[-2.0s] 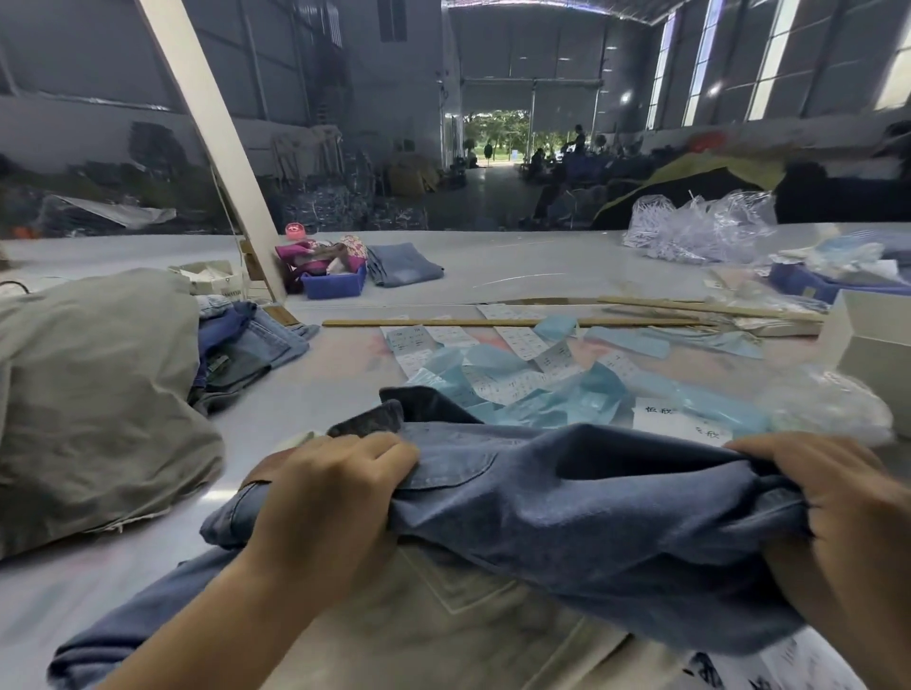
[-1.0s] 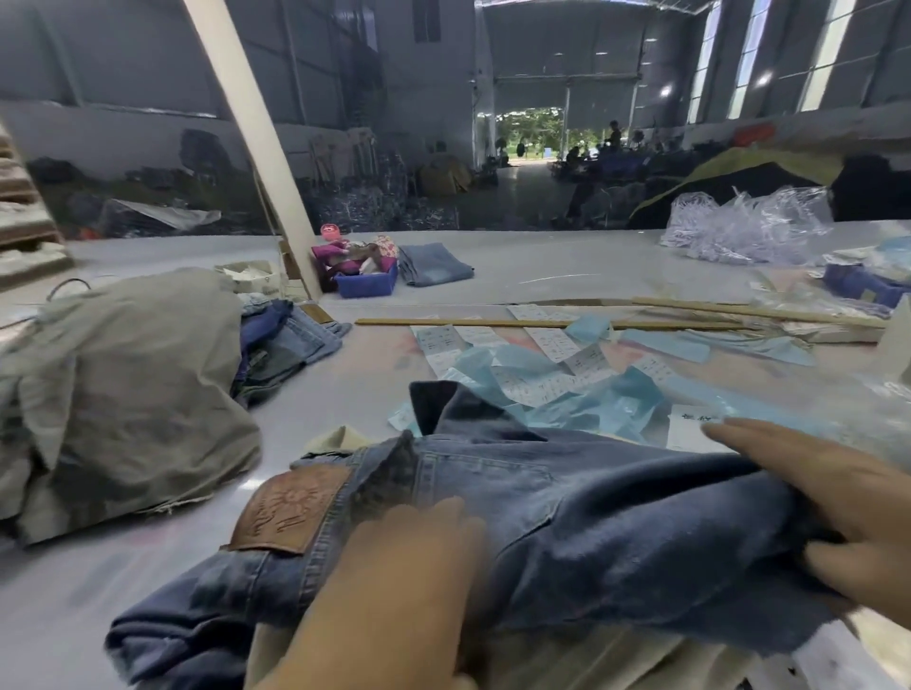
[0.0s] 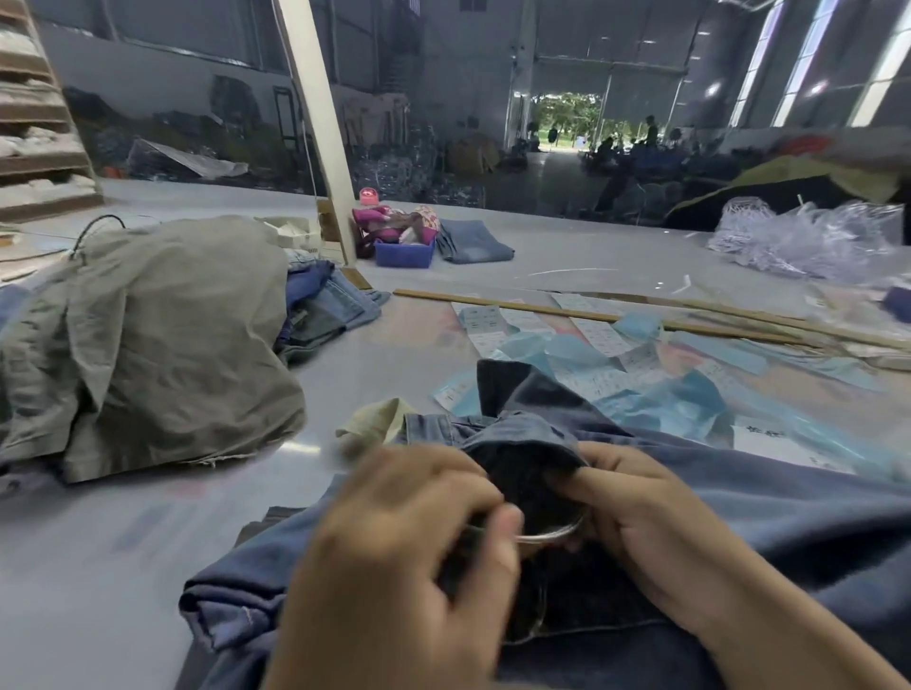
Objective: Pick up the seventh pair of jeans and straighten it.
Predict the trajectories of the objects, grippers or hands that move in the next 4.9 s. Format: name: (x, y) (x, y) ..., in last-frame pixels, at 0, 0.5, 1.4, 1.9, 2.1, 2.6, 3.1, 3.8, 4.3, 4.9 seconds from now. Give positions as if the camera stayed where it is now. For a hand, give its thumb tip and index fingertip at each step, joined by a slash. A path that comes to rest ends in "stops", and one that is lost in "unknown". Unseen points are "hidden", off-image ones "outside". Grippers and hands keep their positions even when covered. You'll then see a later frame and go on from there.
blue jeans with leather patch: (605, 590) (587, 581) (577, 556) (579, 570) (578, 570) (575, 580) (566, 579) (558, 572) stops
left hand: (509, 507)/(499, 512) (504, 611)/(467, 677) (446, 513)/(453, 486) (508, 492)/(504, 487) (518, 489)/(490, 498) (431, 496)/(453, 504) (427, 492)/(432, 523) (434, 489)/(415, 506) (459, 488)/(457, 506) (430, 523)/(409, 526)
right hand: (533, 485)/(526, 501) (567, 485)/(554, 435) (534, 557)/(541, 548) (492, 476)/(522, 514) (507, 467)/(499, 511) (509, 482)/(516, 515) (508, 485)/(537, 525) (496, 491)/(517, 520) (486, 487)/(518, 522) (486, 489)/(518, 533)

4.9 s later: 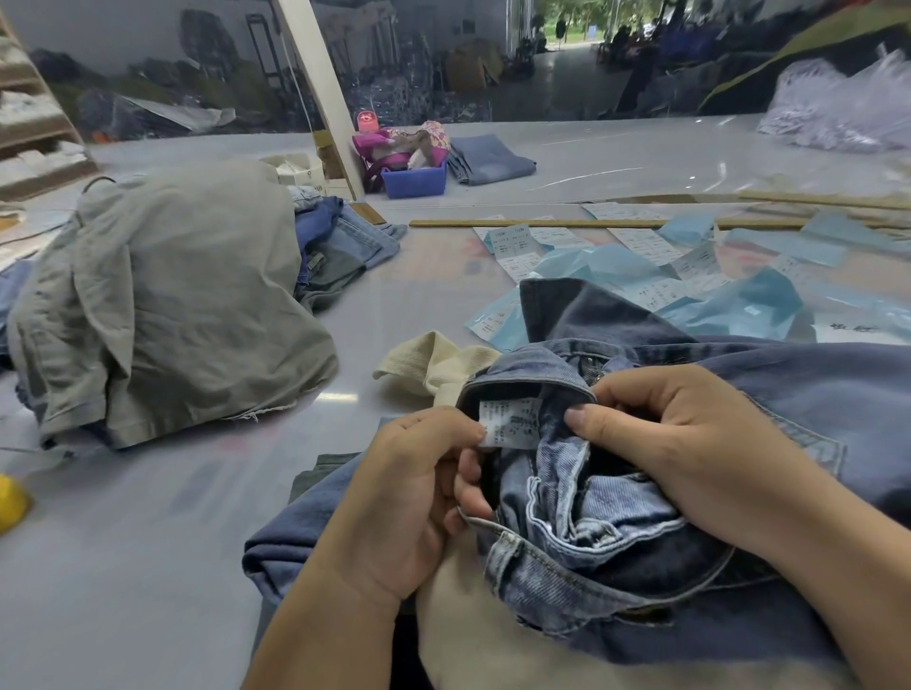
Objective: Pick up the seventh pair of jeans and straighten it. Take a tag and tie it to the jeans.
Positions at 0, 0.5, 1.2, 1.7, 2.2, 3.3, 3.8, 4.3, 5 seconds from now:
blue jeans with leather patch: (626, 495) (624, 495) (668, 517) (673, 425) (536, 336) stops
white hang tag: (854, 333) (854, 333) (854, 333) (854, 333) (854, 333) (862, 349) hidden hidden (654, 317)
long label strip on blue backing: hidden hidden (734, 243) (734, 243) (841, 156) (836, 165) hidden hidden (639, 207)
left hand: (501, 455)/(478, 460) (557, 454)/(548, 425) (656, 342)/(618, 344) unknown
right hand: (564, 411)/(608, 457) (559, 407)/(583, 443) (762, 408)/(692, 348) (877, 415)/(868, 407) (895, 297)/(881, 314) (862, 349)/(879, 353) unknown

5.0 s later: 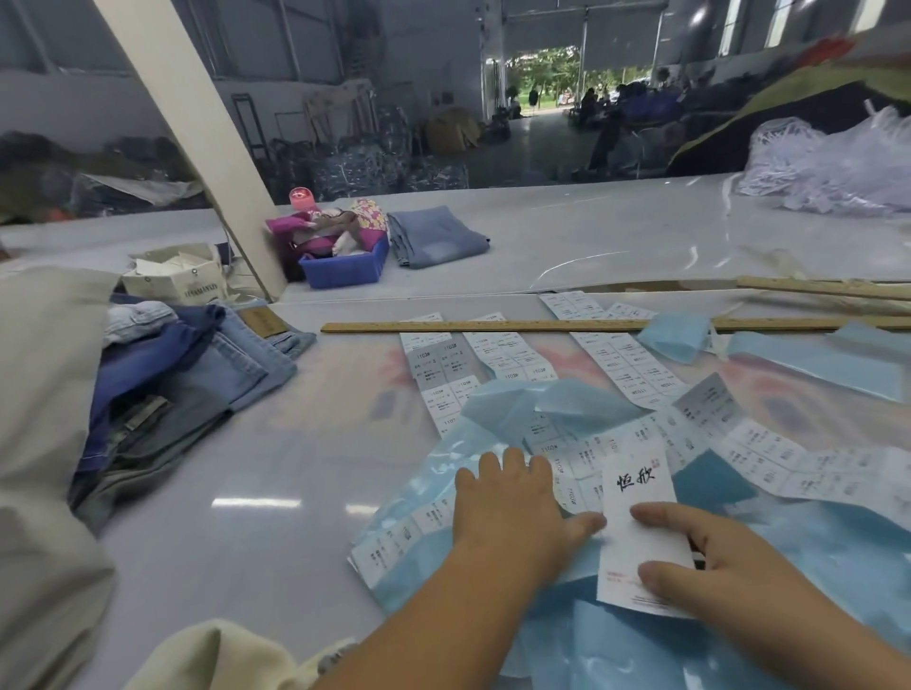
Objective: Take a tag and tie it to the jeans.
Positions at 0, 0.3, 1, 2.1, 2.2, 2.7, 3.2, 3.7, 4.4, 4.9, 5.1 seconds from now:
white hang tag: (643, 529) (643, 529) (677, 506) (650, 523) (663, 511) (719, 399) (715, 480) (665, 506) (678, 516) (692, 571) (691, 560)
long label strip on blue backing: (576, 462) (550, 456) (565, 459) (589, 449) (631, 460) hidden hidden hidden hidden hidden hidden
partly used blue label sheet: hidden hidden hidden (414, 484) (438, 486) (563, 467) (557, 486) (504, 483) (622, 420) (695, 450) (721, 430)
left hand: (598, 512)/(536, 470) (549, 498)/(517, 486) (522, 485)/(494, 467) (533, 438)/(524, 463) (552, 419)/(552, 435) (732, 491)/(729, 440) (526, 404)/(555, 368) (494, 500)/(440, 474) (565, 377)/(579, 409) (575, 420)/(624, 390) (649, 471)/(635, 457)
right hand: (634, 577)/(619, 513) (637, 571)/(620, 503) (666, 568)/(668, 474) (637, 556)/(636, 484) (653, 527)/(652, 481) (657, 512)/(667, 470) (687, 518)/(691, 494) (653, 545)/(648, 529) (642, 521)/(615, 505) (671, 499)/(655, 489) (687, 506)/(652, 481)

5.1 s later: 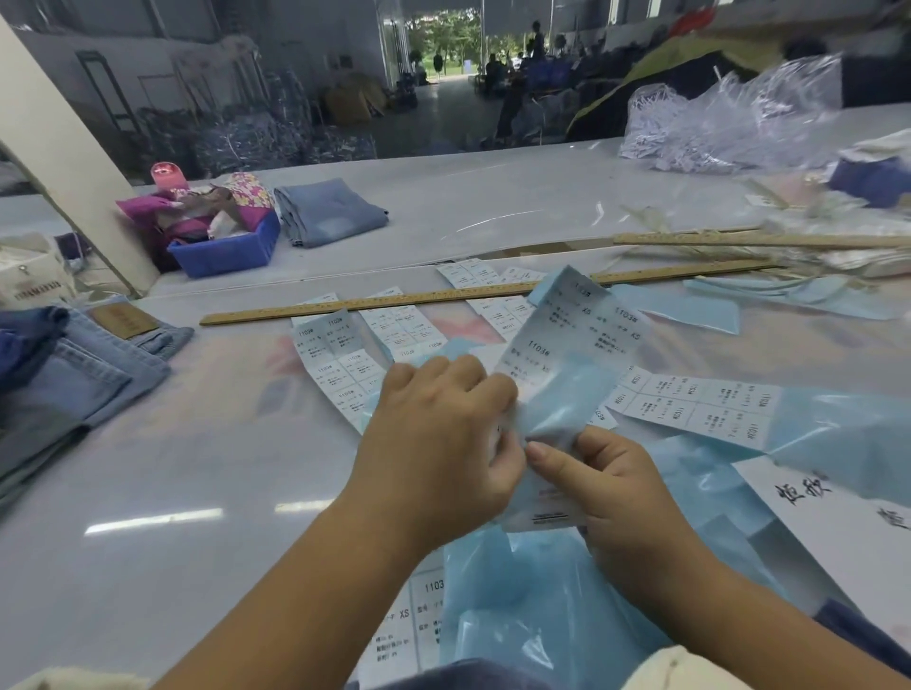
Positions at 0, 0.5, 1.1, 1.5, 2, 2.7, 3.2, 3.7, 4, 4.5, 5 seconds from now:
white hang tag: (541, 501) (535, 492) (489, 423) (515, 481) (604, 464) hidden hidden hidden hidden hidden hidden
partly used blue label sheet: (562, 377) (535, 441) (497, 458) (488, 459) (486, 425) stops
small white size sticker: hidden hidden (471, 462) (447, 439) (430, 321) hidden hidden hidden hidden hidden hidden
left hand: (506, 425)/(497, 414) (521, 435)/(503, 417) (472, 434)/(460, 441) (433, 415)/(426, 433) (378, 280)/(399, 293) unknown
right hand: (534, 453)/(511, 434) (513, 483)/(499, 459) (512, 500)/(491, 471) (510, 502)/(490, 491) (602, 478)/(583, 476) outside unknown

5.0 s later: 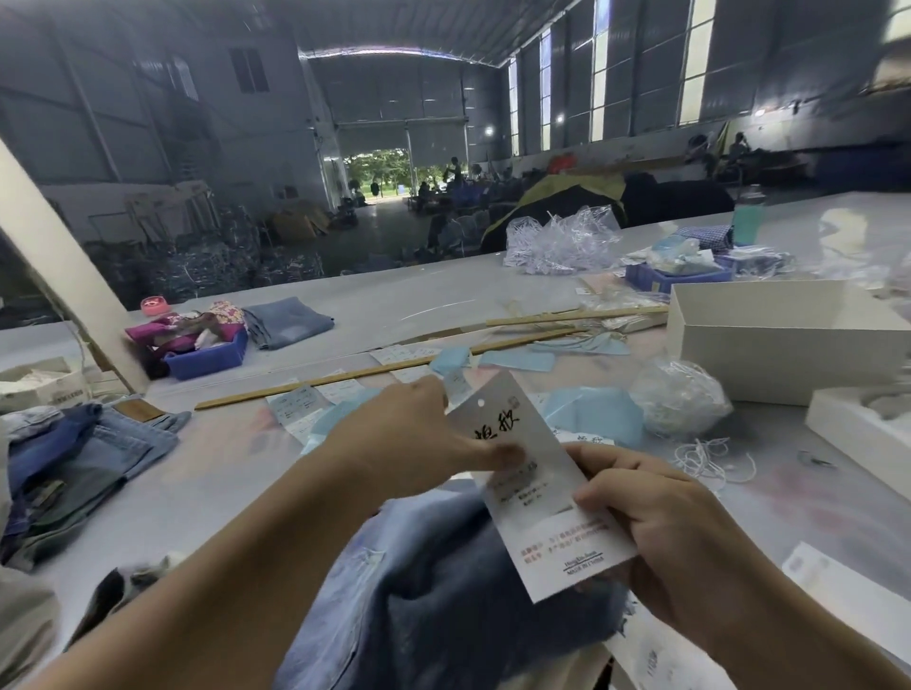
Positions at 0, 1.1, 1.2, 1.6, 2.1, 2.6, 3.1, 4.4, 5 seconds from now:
white hang tag: (538, 487) (631, 456) (630, 458) (627, 451) (630, 394) (536, 468) (402, 636) outside outside
small white size sticker: (527, 484) (622, 454) (621, 457) (618, 448) (628, 410) (531, 472) (389, 620) outside outside
white tag string: hidden hidden hidden (701, 513) (683, 419) (529, 345) (339, 468) (270, 573) (66, 654)
left hand: (528, 446)/(466, 425) (588, 425)/(593, 422) (588, 428)/(592, 425) (581, 425)/(587, 421) (619, 371)/(615, 367) (511, 386)/(534, 343) (284, 515)/(329, 495) (281, 570)/(286, 583) (41, 632)/(46, 639)
right hand: (566, 506)/(522, 469) (665, 495)/(679, 507) (659, 502)/(673, 514) (679, 445)/(677, 461) (661, 350)/(643, 339) (518, 352)/(517, 364) (329, 483)/(339, 512) (268, 589)/(266, 626) (82, 681)/outside

